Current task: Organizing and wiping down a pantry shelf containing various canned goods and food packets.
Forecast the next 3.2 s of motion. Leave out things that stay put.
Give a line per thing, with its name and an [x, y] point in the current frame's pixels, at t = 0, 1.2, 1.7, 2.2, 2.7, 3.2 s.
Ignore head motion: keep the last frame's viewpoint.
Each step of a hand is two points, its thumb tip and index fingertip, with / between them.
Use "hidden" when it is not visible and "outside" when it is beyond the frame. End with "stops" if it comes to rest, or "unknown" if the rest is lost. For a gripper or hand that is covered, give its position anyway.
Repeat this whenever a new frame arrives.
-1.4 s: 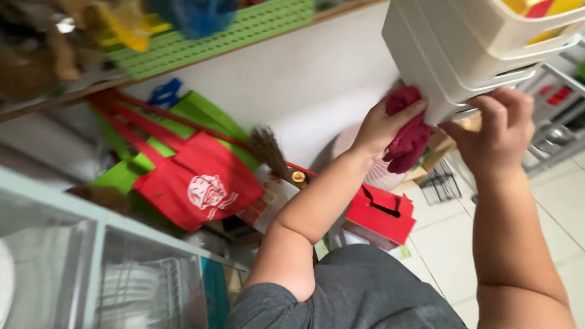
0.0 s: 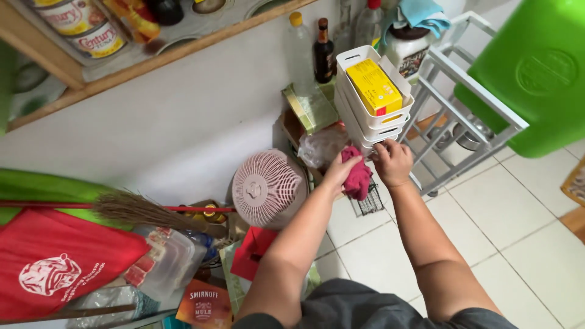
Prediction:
stack of white plastic bins holding a yellow box: [371, 99] [320, 85] stops
dark pink cloth: [356, 175] [336, 142] [337, 137] [324, 146] [224, 198] [175, 229]
left hand: [359, 155]/[356, 146] [336, 122]/[319, 110] [339, 115]/[319, 102] [325, 141]/[314, 126] [193, 203]/[186, 195] [161, 219]/[168, 207]
right hand: [373, 154]/[375, 144] [355, 117]/[351, 109] [350, 118]/[352, 100] [332, 156]/[335, 132] [244, 189]/[243, 183] [171, 226]/[168, 205]

